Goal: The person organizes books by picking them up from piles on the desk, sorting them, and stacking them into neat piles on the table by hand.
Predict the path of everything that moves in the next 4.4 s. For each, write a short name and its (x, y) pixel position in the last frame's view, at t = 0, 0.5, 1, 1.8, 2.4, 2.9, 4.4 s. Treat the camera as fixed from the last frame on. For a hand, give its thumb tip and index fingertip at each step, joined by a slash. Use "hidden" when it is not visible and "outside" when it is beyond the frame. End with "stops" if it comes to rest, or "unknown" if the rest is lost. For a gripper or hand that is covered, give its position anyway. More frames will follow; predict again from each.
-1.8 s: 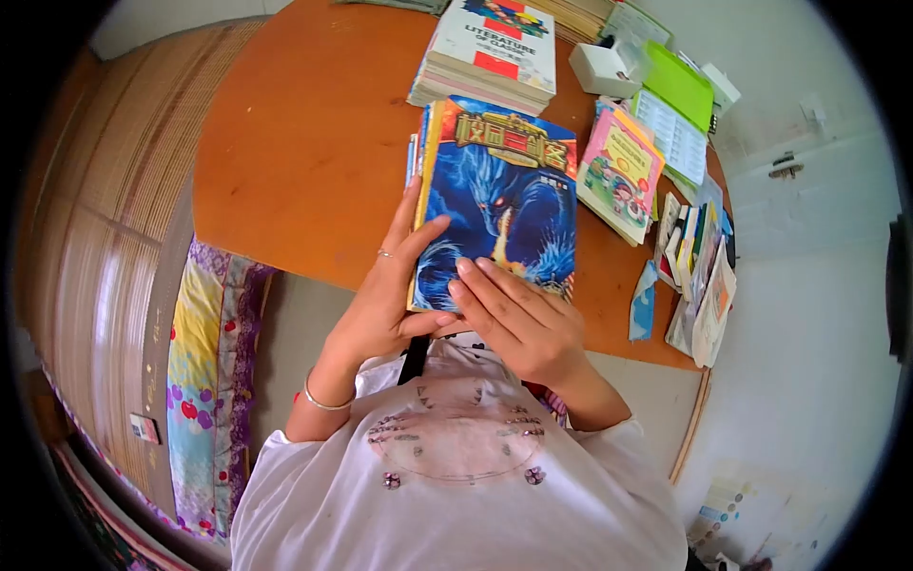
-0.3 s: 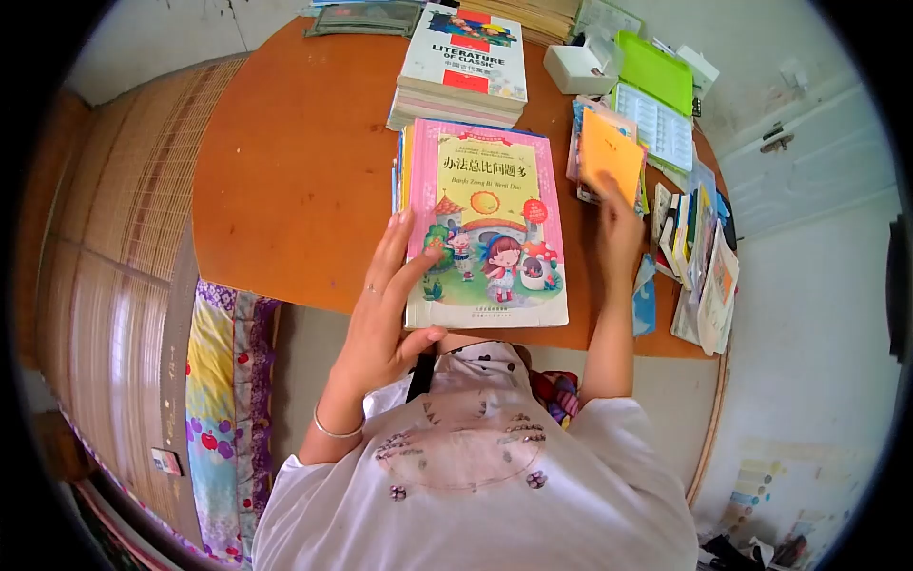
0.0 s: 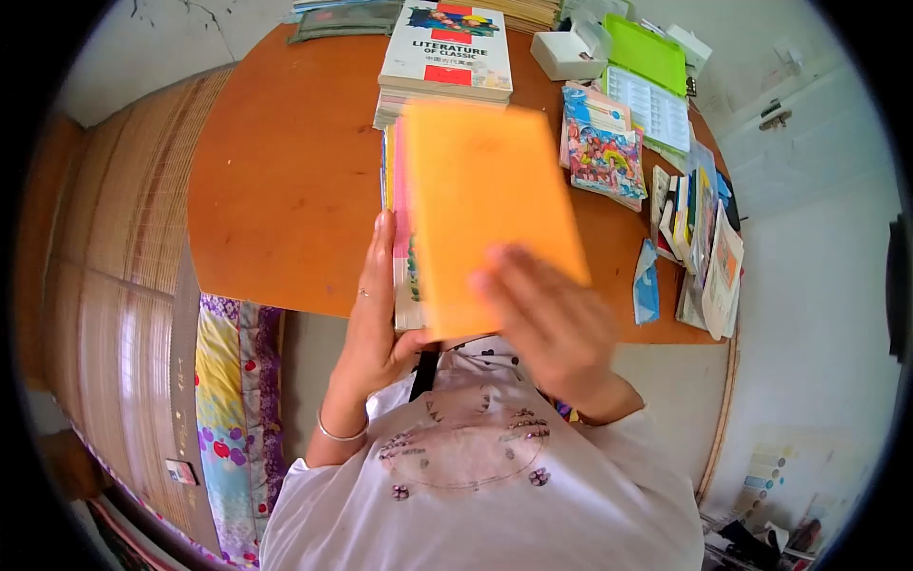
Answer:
colorful illustrated book with torn cover: (603, 146) (607, 143) (603, 156) (483, 228) (483, 228) (483, 228) hidden
pale pink notebook: hidden hidden hidden (595, 134) (491, 225) (546, 327) (546, 327)
lime green illustrated book: hidden hidden hidden (640, 160) (640, 160) (607, 147) (539, 322)
bright pink Dream of the Red Chamber book: hidden hidden hidden hidden (621, 198) (621, 198) (530, 238)
left hand: (438, 336)/(401, 233) (436, 327)/(423, 248) (440, 335)/(409, 231) (439, 347)/(418, 238) (416, 349)/(386, 235) (451, 359)/(422, 261) (495, 383)/(464, 287)
right hand: (509, 311)/(490, 269) (596, 183)/(605, 158) (603, 246)/(608, 205) (585, 178)/(592, 152) (468, 326)/(471, 273) (594, 188)/(605, 158) (540, 326)/(525, 281)

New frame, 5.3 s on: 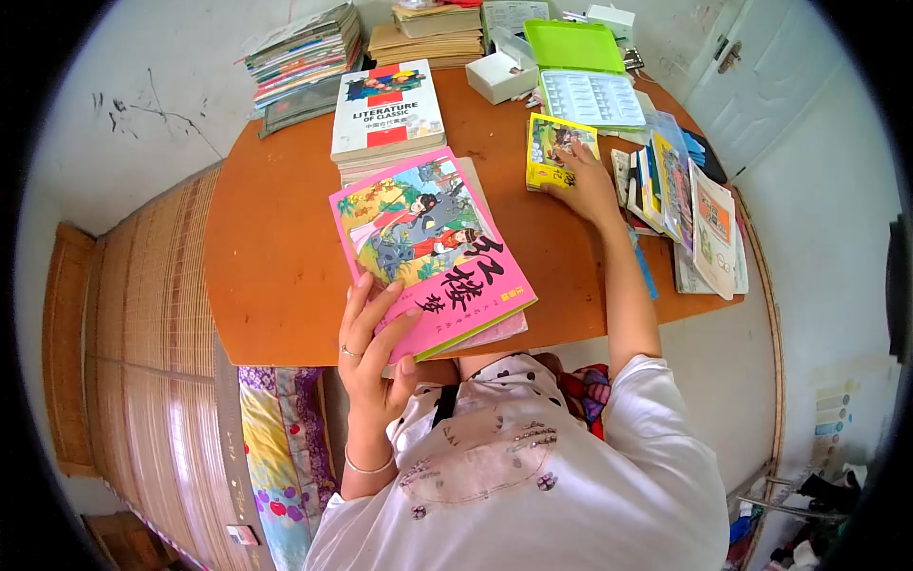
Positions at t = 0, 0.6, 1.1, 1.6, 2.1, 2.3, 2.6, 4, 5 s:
yellow Journey to the West book: (562, 153) (594, 139) (431, 255) (433, 252) (382, 312) (354, 320) (377, 297) (702, 276) (643, 286)
gray watercolor cover book: hidden (560, 160) (560, 160) (569, 140) (413, 231) (398, 261) (422, 240) (655, 314) (621, 301)
left hand: (419, 351)/(411, 313) (415, 350)/(409, 310) (427, 361)/(410, 312) (392, 361)/(386, 296) (380, 362)/(324, 282) (364, 370)/(324, 279) (348, 277)/(342, 241) (583, 357)/(544, 203) (617, 319)/(556, 210)
right hand: (547, 185)/(560, 151) (597, 150)/(595, 143) (497, 221)/(495, 190) (572, 160)/(579, 152) (438, 327)/(420, 276) (449, 318)/(432, 251) (495, 196)/(467, 212) (678, 318)/(678, 236) (633, 313)/(655, 260)

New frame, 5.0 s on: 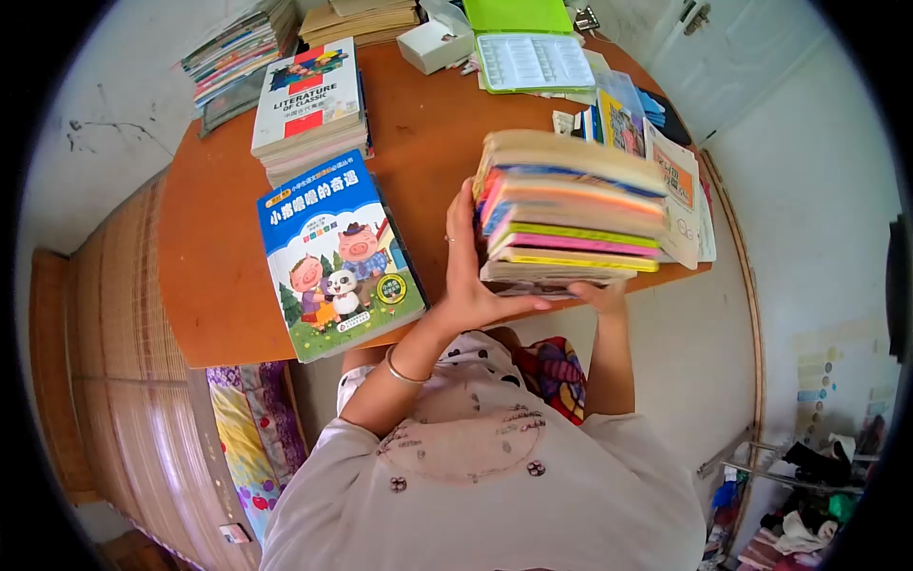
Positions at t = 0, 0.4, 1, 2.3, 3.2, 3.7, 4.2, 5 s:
yellow Journey to the West book: (578, 261) (557, 286) (557, 313) hidden hidden hidden hidden hidden
gray watercolor cover book: (556, 278) (543, 298) (549, 328) (500, 209) stops
cream workbook with orange title panel: (676, 193) (676, 193) (676, 193) (695, 184) (286, 73) (310, 89) stops
purple and yellow Ultraman book: (621, 126) (621, 126) (621, 126) (621, 126) (621, 126) (621, 126) (621, 126) (618, 150)
left hand: (547, 300)/(464, 184) (529, 299)/(465, 209) (504, 315)/(470, 252) (503, 373)/(529, 312) (240, 103)/(243, 71) (273, 110)/(274, 98) (281, 111)/(272, 94) (275, 117)/(265, 101)
right hand: (572, 291)/(598, 231) (550, 294)/(575, 242) (566, 291)/(581, 243) (715, 210)/(717, 199) (349, 72)/(347, 60) (333, 87)/(347, 86) (338, 90)/(353, 94) (337, 88)/(347, 91)

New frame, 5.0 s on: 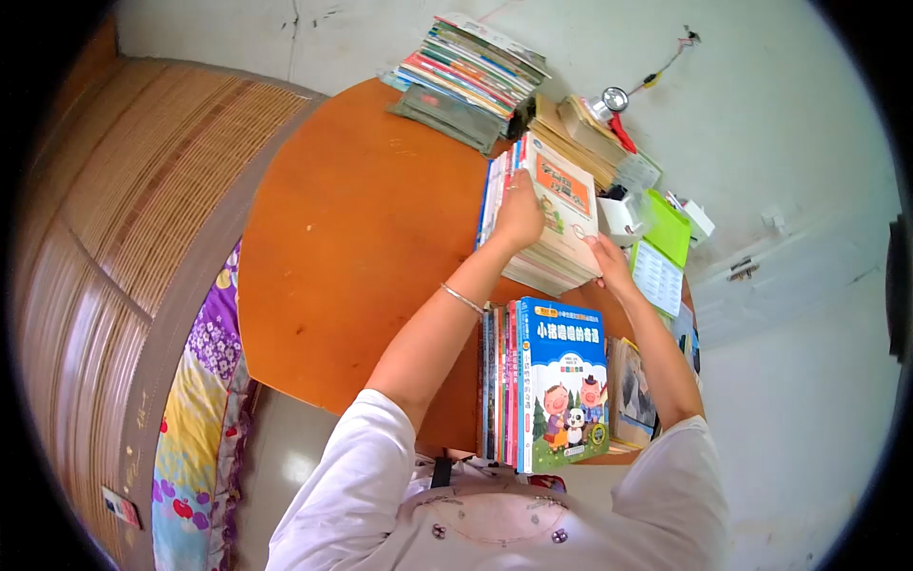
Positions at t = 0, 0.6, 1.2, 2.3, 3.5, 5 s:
purple and yellow Ultraman book: (685, 387) (682, 390) (706, 380) (605, 241) (397, 365) (564, 205)
left hand: (531, 204)/(521, 173) (532, 194)/(525, 170) (583, 160)/(568, 137) (598, 212)/(595, 200) (391, 436)/(359, 405) (532, 240)/(526, 205)
right hand: (593, 236)/(582, 234) (698, 367)/(700, 363) (728, 390)/(731, 382) (658, 329)/(657, 313) (586, 406)/(582, 394) (609, 233)/(598, 224)

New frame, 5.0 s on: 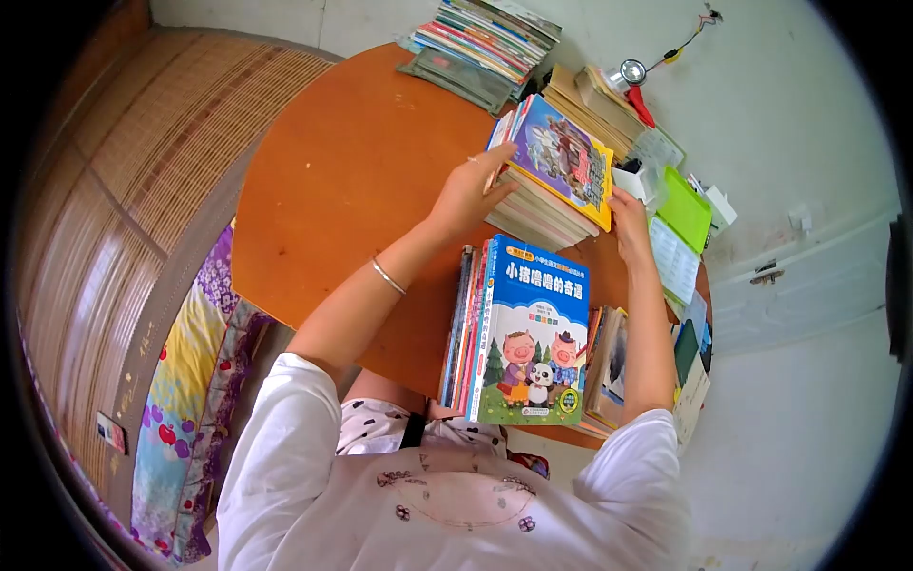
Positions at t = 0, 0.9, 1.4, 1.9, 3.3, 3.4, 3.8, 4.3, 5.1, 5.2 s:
left hand: (514, 182)/(510, 148) (513, 179)/(518, 153) (512, 178)/(516, 155) (512, 179)/(519, 157) (511, 179)/(516, 155) (512, 178)/(515, 155) (509, 175)/(515, 151) (488, 180)/(486, 182) (485, 186)/(485, 174) (485, 187)/(482, 174)
right hand: (610, 193)/(600, 184) (599, 190)/(598, 182) (600, 191)/(598, 183) (600, 191)/(598, 183) (603, 194)/(609, 192) (601, 193)/(599, 192) (600, 193)/(598, 194) (601, 194)/(598, 193) (621, 201)/(608, 198) (630, 228)/(625, 222)

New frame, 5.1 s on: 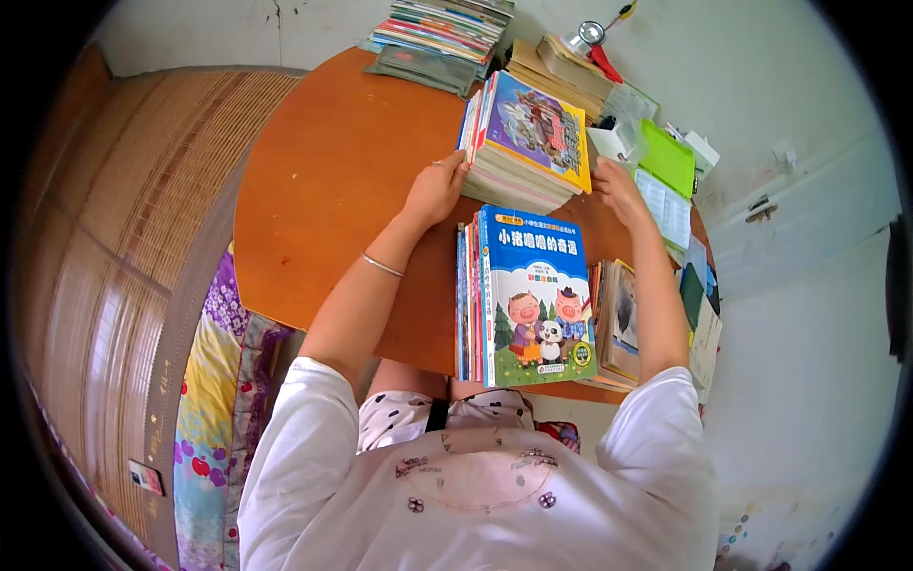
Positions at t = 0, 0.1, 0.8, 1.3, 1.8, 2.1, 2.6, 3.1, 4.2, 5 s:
blue book with pigs and panda: (536, 295) (536, 295) (537, 302) (528, 310) (530, 314) (537, 322) (496, 308) (334, 272) (342, 284) (342, 284)
book stack with orange fairy-tale cover: (468, 300) (468, 300) (540, 317) (558, 333) (601, 337) (635, 349) (635, 349) (546, 333) (615, 342) (599, 324)
left hand: (466, 165)/(463, 153) (465, 165)/(461, 154) (465, 278)/(471, 266) (471, 287)/(492, 285) (492, 315)/(489, 289) (520, 338)/(495, 277) (453, 331)/(446, 271) (291, 296)/(274, 240) (524, 363)/(496, 272) (518, 334)/(481, 257)
right hand: (600, 157)/(587, 157) (612, 181)/(607, 176) (595, 306)/(567, 293) (575, 322)/(551, 301) (565, 336)/(557, 305) (571, 343)/(558, 311) (608, 342)/(570, 304) (542, 339)/(558, 310) (559, 354)/(603, 310) (554, 340)/(565, 315)

